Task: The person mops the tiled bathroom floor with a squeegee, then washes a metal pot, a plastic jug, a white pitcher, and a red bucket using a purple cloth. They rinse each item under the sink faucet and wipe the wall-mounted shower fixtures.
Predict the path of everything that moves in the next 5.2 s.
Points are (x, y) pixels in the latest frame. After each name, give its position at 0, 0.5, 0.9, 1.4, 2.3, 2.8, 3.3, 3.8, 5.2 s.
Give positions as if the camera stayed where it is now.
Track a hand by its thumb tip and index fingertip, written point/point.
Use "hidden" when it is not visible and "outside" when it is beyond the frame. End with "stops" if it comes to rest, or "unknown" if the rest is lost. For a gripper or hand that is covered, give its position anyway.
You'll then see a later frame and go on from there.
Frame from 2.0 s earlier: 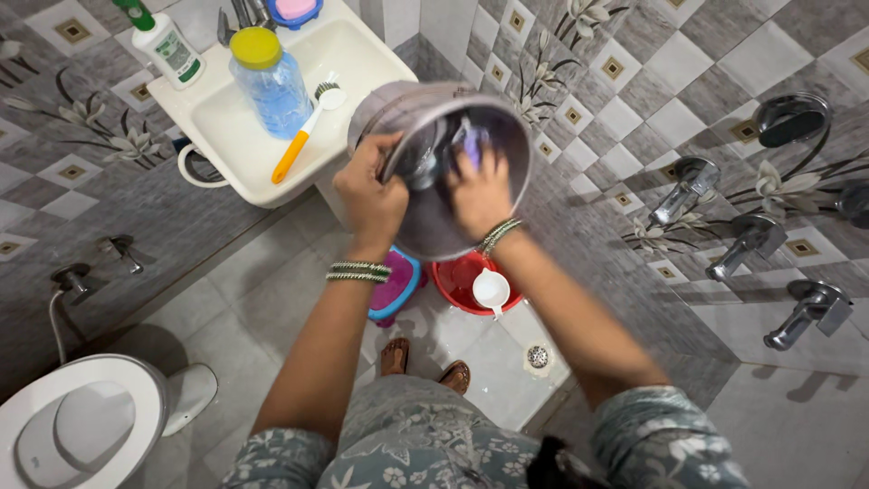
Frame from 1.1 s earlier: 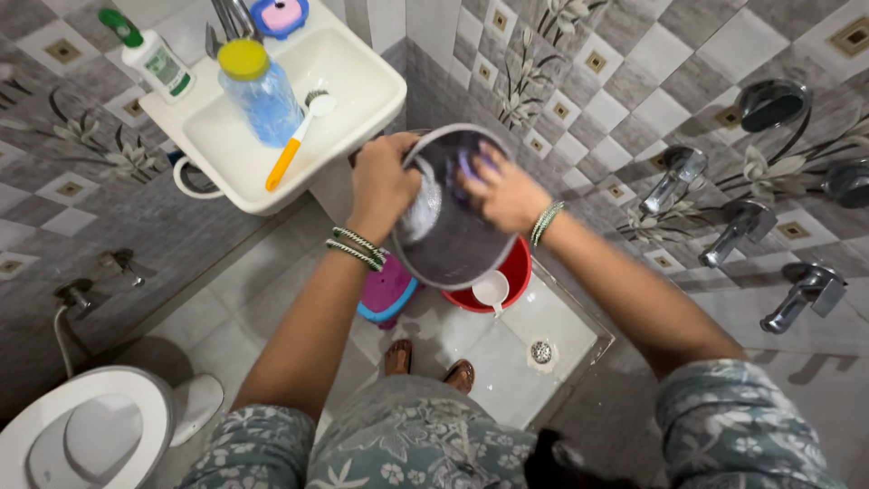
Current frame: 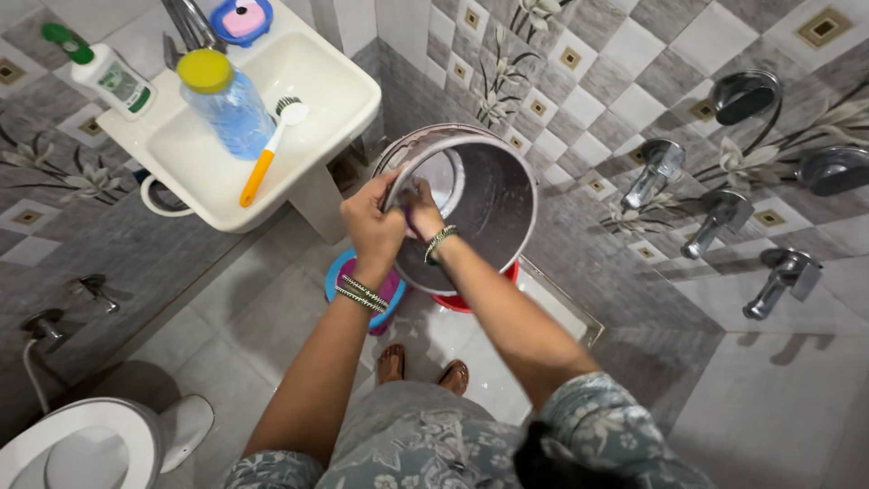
small grey bucket: (459, 211) (441, 214) (400, 187) (427, 183) (405, 188) (406, 182) (401, 190) (418, 213) (463, 235)
purple and white cloth: (410, 211) (450, 178) (466, 217) (486, 172) (448, 114) (482, 103) (468, 209) (470, 176) (423, 180)
left hand: (387, 205)/(395, 171) (379, 184)/(394, 154) (408, 183)/(423, 160) (414, 165)/(387, 163) (443, 245)/(467, 214) (432, 279)/(472, 231) (408, 216)/(403, 196) (444, 271)/(457, 233) (413, 248)/(416, 240)
right hand: (398, 212)/(410, 189) (451, 242)/(442, 212) (467, 241)/(477, 198) (474, 193)/(500, 169) (471, 144)/(468, 134) (497, 137)/(490, 123) (455, 218)/(494, 165) (479, 165)/(461, 142) (423, 194)/(426, 162)

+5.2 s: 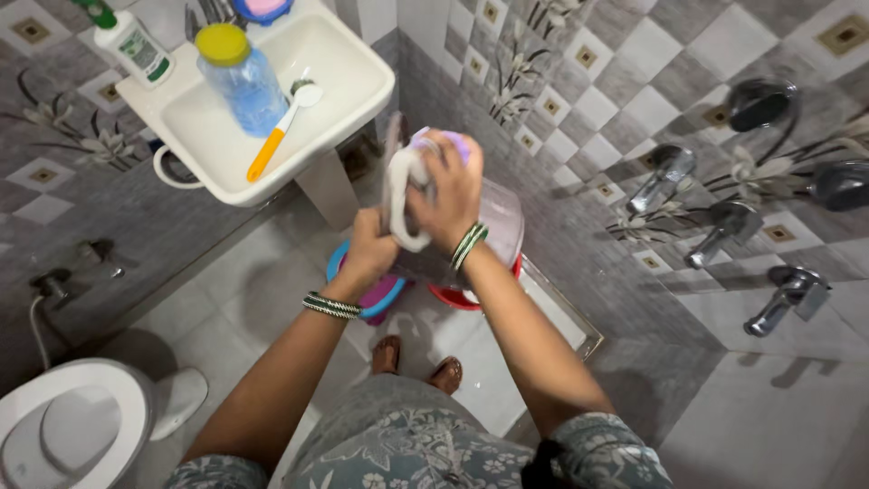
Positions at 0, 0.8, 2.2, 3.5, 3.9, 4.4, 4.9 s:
small grey bucket: (462, 224) (316, 299) (331, 256) (324, 253) stops
purple and white cloth: (424, 163) (434, 261) (448, 275) (482, 263) (424, 261) (433, 233) (439, 236)
white floral plastic jug: (477, 285) (477, 285) (477, 285) (459, 182) (439, 166) (459, 144) (462, 128)
left hand: (409, 232)/(413, 224) (306, 308)/(306, 305) (355, 279)/(360, 268) (396, 167)/(437, 167) (377, 143)/(418, 131) (388, 121)/(424, 115) (392, 104)/(430, 99)
right hand: (422, 178)/(428, 145) (432, 256)/(432, 253) (444, 279)/(448, 271) (457, 198)/(452, 165) (410, 185)/(398, 163) (405, 179)/(396, 144) (421, 163)/(418, 137)

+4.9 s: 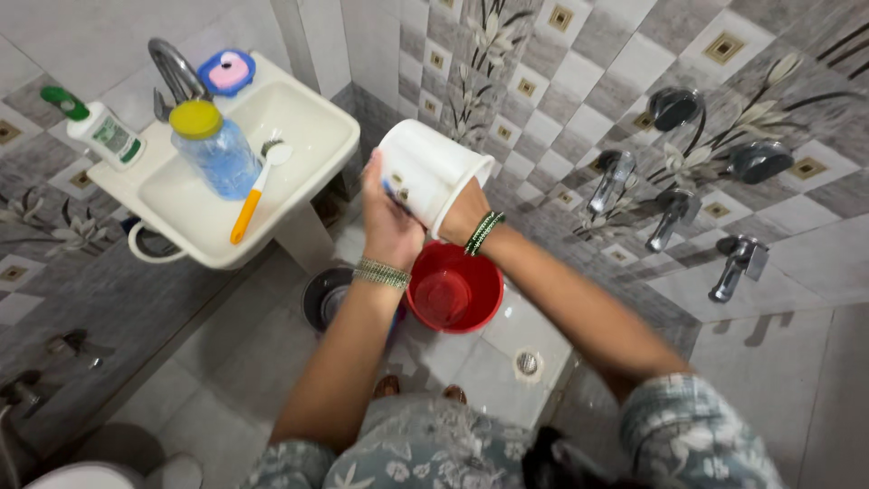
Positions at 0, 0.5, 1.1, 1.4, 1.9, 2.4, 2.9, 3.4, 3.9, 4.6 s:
purple and white cloth: (435, 273) (440, 274) (420, 261) (436, 246) (453, 214) (494, 179) (461, 209) (463, 190) (441, 227) (509, 219)
white floral plastic jug: (432, 174) (417, 179) (404, 158) (395, 170) (413, 176) (413, 155) (429, 228) (413, 176) (410, 201) (439, 203)
left hand: (377, 165)/(408, 156) (370, 173)/(402, 158) (374, 157)/(409, 143) (365, 158)/(398, 145) (355, 152)/(415, 185) (388, 172)/(377, 159) (394, 203)/(404, 230) (425, 177)/(405, 187) (412, 190)/(404, 223) (379, 195)/(394, 225)
right hand: (407, 211)/(401, 188) (400, 239)/(389, 208) (417, 211)/(419, 199) (415, 216)/(397, 195) (468, 226)/(443, 196) (506, 178)/(491, 133) (453, 175)/(465, 165) (451, 201)/(463, 147) (456, 195)/(450, 167) (526, 193)/(501, 169)

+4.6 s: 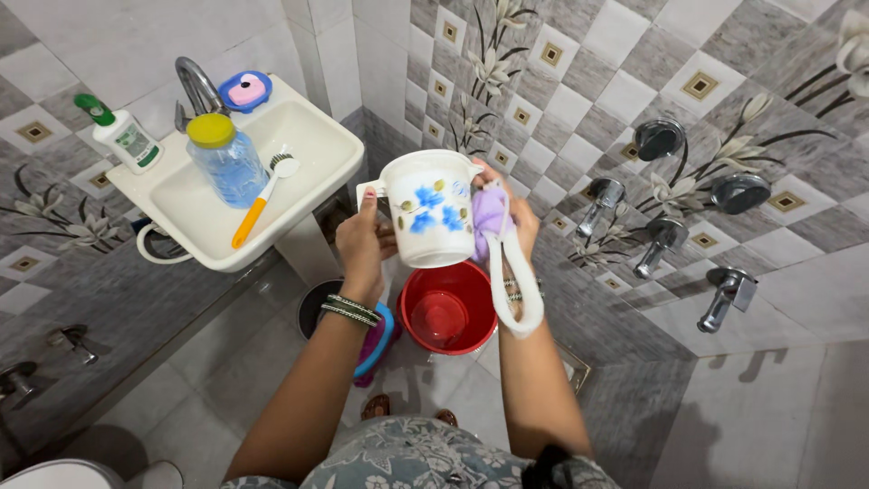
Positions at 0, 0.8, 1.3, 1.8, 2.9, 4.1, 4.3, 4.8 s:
purple and white cloth: (494, 224) (420, 244) (441, 226) (486, 271) (428, 335) (494, 363) (507, 314) (452, 310)
white floral plastic jug: (430, 208) (423, 202) (404, 208) (388, 232) (336, 304) stops
large red bucket: (448, 307) (448, 307) (448, 307) (448, 307) (448, 307) (435, 318) (451, 281) (485, 232)
left hand: (371, 194)/(384, 224) (405, 160)/(401, 211) (353, 163)/(371, 184) (388, 257)/(382, 253) (415, 314)/(400, 303) (482, 272)/(481, 266) (497, 253)/(495, 241) (416, 176)/(411, 163)
right hand: (511, 200)/(488, 176) (437, 209)/(444, 189) (425, 243)/(446, 213) (502, 237)/(494, 245) (428, 344)/(436, 332) (495, 347)/(495, 341) (486, 310)/(491, 290) (470, 338)/(469, 304)

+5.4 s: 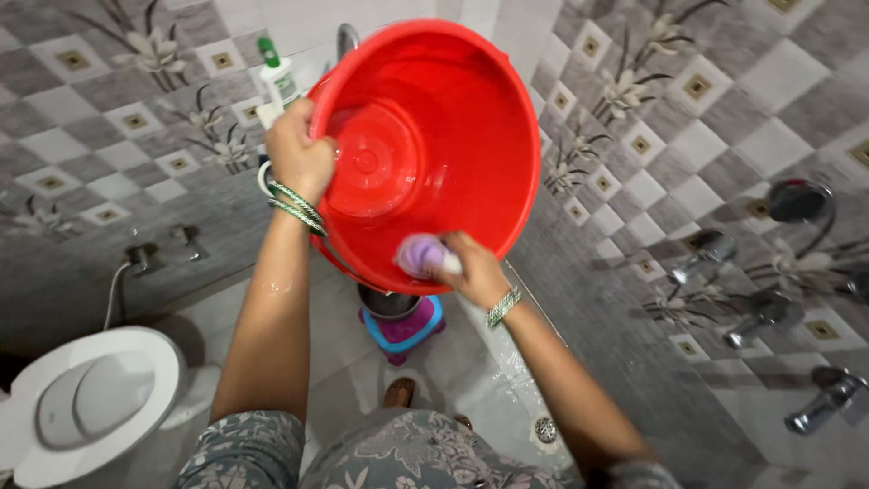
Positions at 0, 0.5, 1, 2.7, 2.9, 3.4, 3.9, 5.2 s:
purple and white cloth: (424, 255) (372, 157) (385, 140) (357, 230) (352, 246) (342, 230) (313, 199) (352, 222)
large red bucket: (424, 158) (399, 156) (390, 158) (366, 143) (369, 152) (354, 148) (352, 157) (385, 137)
left hand: (321, 138)/(315, 120) (279, 142)/(271, 119) (276, 148)/(266, 129) (283, 173)/(275, 153) (270, 184)/(266, 148) (239, 197)/(230, 165) (251, 223)/(224, 194) (327, 215)/(294, 200)
right hand: (427, 272)/(437, 237) (376, 157)/(363, 138) (379, 156)/(384, 149) (350, 239)/(362, 220) (342, 261)/(343, 239) (339, 249)/(336, 225) (303, 205)/(310, 193) (354, 264)/(341, 221)

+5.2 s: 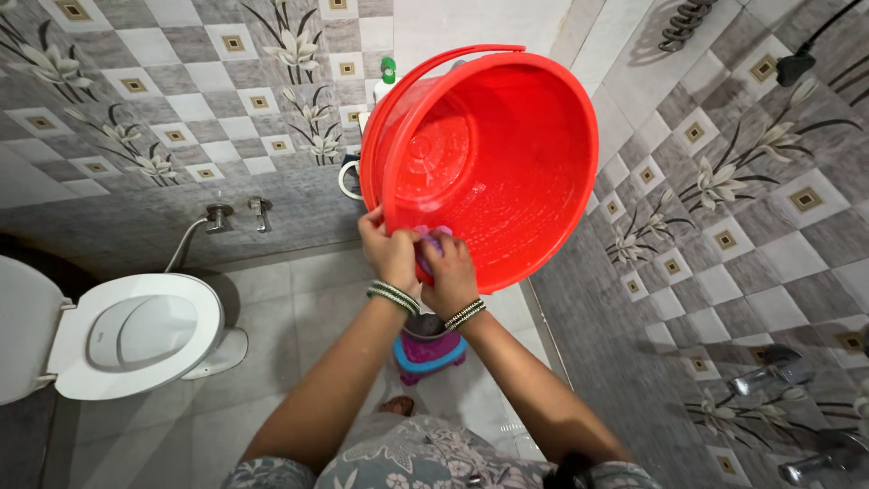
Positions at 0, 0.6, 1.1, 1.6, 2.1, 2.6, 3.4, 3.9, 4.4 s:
purple and white cloth: (430, 240) (444, 277) (413, 267) (427, 236) (414, 213) (417, 204) (459, 249) (415, 269) (438, 276)
large red bucket: (478, 170) (450, 205) (456, 192) (449, 163) (443, 174) (450, 181) (455, 178) (466, 186) (478, 198)
left hand: (412, 228)/(386, 207) (510, 105)/(524, 87) (404, 141)/(414, 122) (398, 202)/(392, 188) (374, 230)/(368, 223) (354, 239)/(346, 238) (369, 240)/(362, 238) (401, 243)/(389, 251) (504, 178)/(485, 129)
right hand: (421, 279)/(422, 237) (442, 306)/(429, 286) (409, 297)/(402, 274) (404, 242)/(401, 221) (400, 235)/(408, 205) (405, 213)/(407, 199) (465, 280)/(450, 267) (400, 299)/(406, 243) (429, 300)/(427, 268)

